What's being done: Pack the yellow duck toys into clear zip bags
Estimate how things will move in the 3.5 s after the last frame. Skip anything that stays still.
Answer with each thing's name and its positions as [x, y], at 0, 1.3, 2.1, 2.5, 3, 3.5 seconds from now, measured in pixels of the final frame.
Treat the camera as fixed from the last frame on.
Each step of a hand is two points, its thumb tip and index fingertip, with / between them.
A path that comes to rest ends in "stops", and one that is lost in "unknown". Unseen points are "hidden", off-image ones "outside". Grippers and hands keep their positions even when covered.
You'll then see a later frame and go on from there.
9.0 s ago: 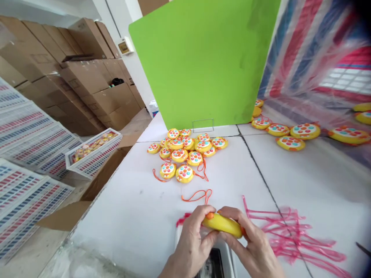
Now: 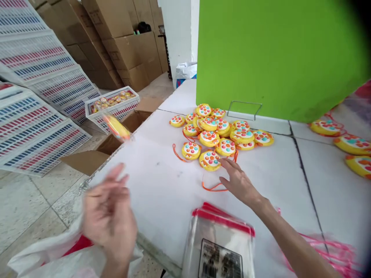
yellow duck toy: [210, 161] [244, 234] [242, 220] [245, 229] [251, 240] [246, 246]
clear bag with red top: [220, 247] [220, 247] [220, 247] [227, 263] [226, 264] [225, 269]
right hand: [223, 178]/[216, 162] [244, 239]/[242, 222] [250, 222]/[248, 206] [257, 231]/[247, 217] [263, 242]/[254, 232] [266, 249]/[251, 232]

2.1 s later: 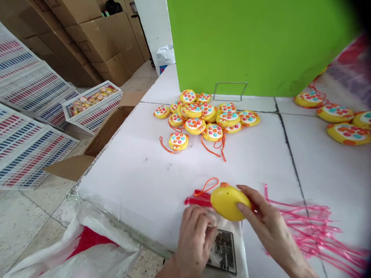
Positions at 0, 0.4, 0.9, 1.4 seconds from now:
yellow duck toy: [230, 202] [234, 210] [240, 220] [235, 225]
clear bag with red top: [219, 241] [219, 243] [218, 245] [217, 249]
right hand: [238, 203]/[236, 188] [244, 211]/[236, 198] [250, 220]/[244, 212] [252, 227]/[240, 211]

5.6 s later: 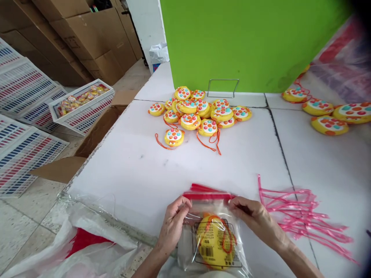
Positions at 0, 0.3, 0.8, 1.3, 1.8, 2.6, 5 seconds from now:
yellow duck toy: [215, 241] [213, 241] [86, 116] hidden hidden hidden hidden
yellow duck toy: [174, 137] [174, 137] [174, 137] [181, 151] [207, 183] [217, 184] [228, 202]
clear bag with red top: [211, 234] [209, 231] [86, 116] hidden hidden hidden hidden
clear bag with red top: hidden hidden [205, 211] [205, 211] [205, 211] [205, 211] [211, 224]
left hand: [189, 205]/[189, 208] [187, 216]/[183, 217] [151, 142]/[145, 135] [183, 145]/[179, 142] [209, 181]/[205, 169] [209, 211]/[212, 195] [218, 217]/[220, 222]
right hand: [232, 207]/[232, 213] [236, 213]/[235, 224] unknown

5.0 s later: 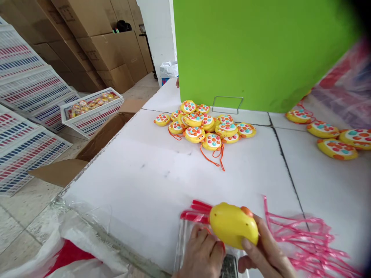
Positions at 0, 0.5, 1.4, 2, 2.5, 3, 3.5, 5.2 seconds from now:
yellow duck toy: [233, 225] [225, 237] outside outside [231, 276] [233, 275] [232, 273] [120, 104]
clear bag with red top: [213, 251] [215, 261] [215, 265] [215, 268] [221, 262] [224, 263] [222, 261] [121, 100]
left hand: [222, 243]/[223, 250] [201, 222]/[199, 216] [211, 228]/[213, 238] [210, 232]/[215, 244] [204, 226]/[203, 231] [205, 226]/[204, 231] [202, 225]/[202, 229] [198, 191]/[201, 186]
right hand: [246, 245]/[245, 214] [237, 255]/[233, 221] [221, 237]/[218, 238] [218, 225]/[217, 235] unknown

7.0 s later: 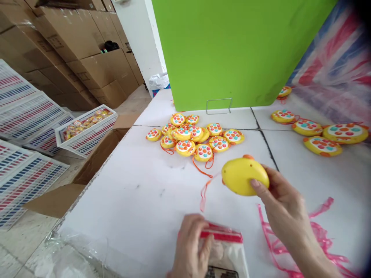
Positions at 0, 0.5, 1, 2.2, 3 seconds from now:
yellow duck toy: [245, 176] [236, 225] hidden outside outside
clear bag with red top: [221, 256] [220, 272] outside outside outside
left hand: [211, 235]/[210, 225] [214, 260]/[220, 262] [218, 263]/[223, 266] [206, 243]/[209, 249] [205, 243]/[210, 253]
right hand: [248, 185]/[249, 172] [245, 226]/[239, 216] unknown

